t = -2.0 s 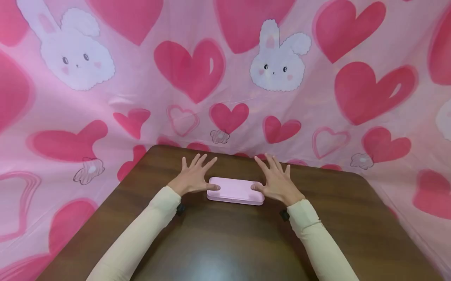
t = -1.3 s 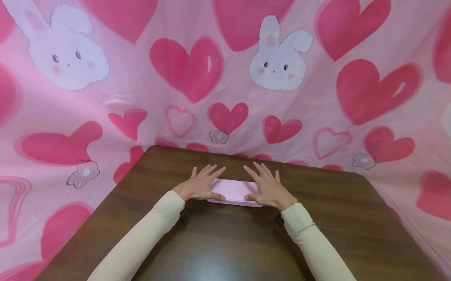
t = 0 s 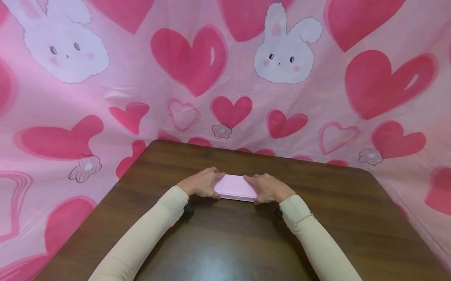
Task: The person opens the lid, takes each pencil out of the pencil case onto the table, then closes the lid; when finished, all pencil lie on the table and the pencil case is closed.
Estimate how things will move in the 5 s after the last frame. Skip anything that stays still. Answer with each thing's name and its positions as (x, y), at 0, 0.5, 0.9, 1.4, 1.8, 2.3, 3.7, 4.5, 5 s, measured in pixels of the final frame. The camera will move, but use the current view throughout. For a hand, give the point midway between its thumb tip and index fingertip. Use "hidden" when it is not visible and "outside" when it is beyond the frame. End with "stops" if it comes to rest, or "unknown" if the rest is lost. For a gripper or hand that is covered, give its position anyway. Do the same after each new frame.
pink pencil case with hinged lid: (236, 188) (237, 188) (237, 189) (238, 188) (239, 183) (238, 177) stops
yellow pencil: hidden hidden hidden hidden (237, 183) (237, 183) (237, 183) (234, 183) (240, 173)
right hand: (248, 191) (249, 190) (250, 191) (254, 188) (257, 172) (262, 158) (245, 186) (249, 187) (254, 181)

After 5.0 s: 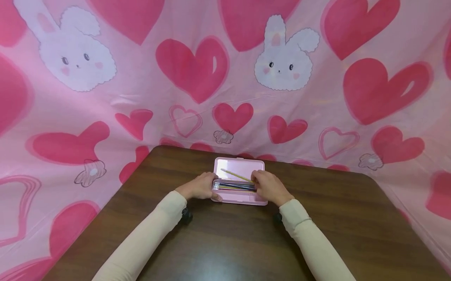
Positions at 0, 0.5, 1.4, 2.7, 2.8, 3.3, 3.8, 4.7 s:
yellow pencil: (241, 177) (271, 159) (280, 183) (275, 187) stops
right hand: (256, 185) (274, 170) (281, 184) (274, 177) (271, 173) (249, 170) (246, 187) (249, 193)

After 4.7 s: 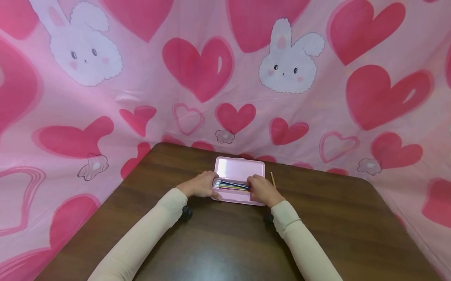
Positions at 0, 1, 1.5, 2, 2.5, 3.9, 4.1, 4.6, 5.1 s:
dark navy pencil: (236, 185) (272, 152) (287, 164) (285, 185) (283, 192) (283, 188) stops
right hand: (249, 194) (276, 164) (288, 169) (287, 187) (284, 192) (240, 191) stops

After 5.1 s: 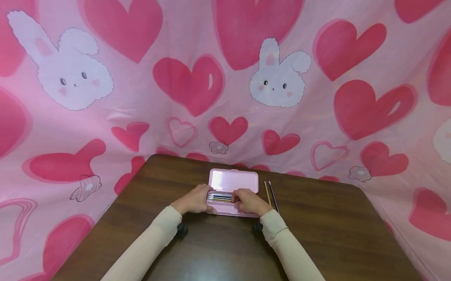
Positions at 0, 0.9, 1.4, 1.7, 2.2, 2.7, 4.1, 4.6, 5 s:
red pencil: (229, 196) (241, 186) (276, 180) (285, 193) (286, 203) (283, 202) stops
right hand: (233, 206) (248, 190) (274, 178) (284, 189) (284, 200) (281, 199) (237, 197) (237, 197) (235, 201)

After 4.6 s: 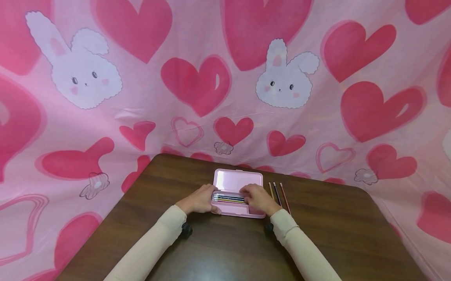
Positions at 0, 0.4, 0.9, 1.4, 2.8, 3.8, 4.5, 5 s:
black pencil: hidden hidden (232, 197) (235, 197) (299, 195) (294, 204) stops
right hand: (242, 197) (240, 201) (239, 203) (240, 201) (300, 192) (295, 203) (283, 178) (244, 188)

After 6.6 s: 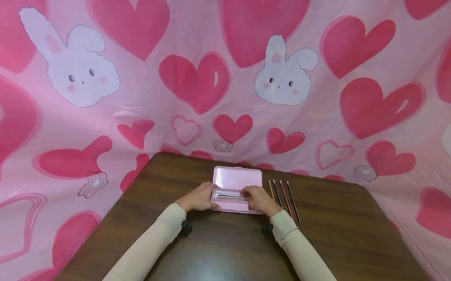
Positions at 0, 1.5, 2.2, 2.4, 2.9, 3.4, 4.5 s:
blue pencil: (233, 195) (292, 177) (301, 202) stops
right hand: (244, 198) (295, 182) (302, 202) (301, 202) (282, 183) (244, 196) (246, 201)

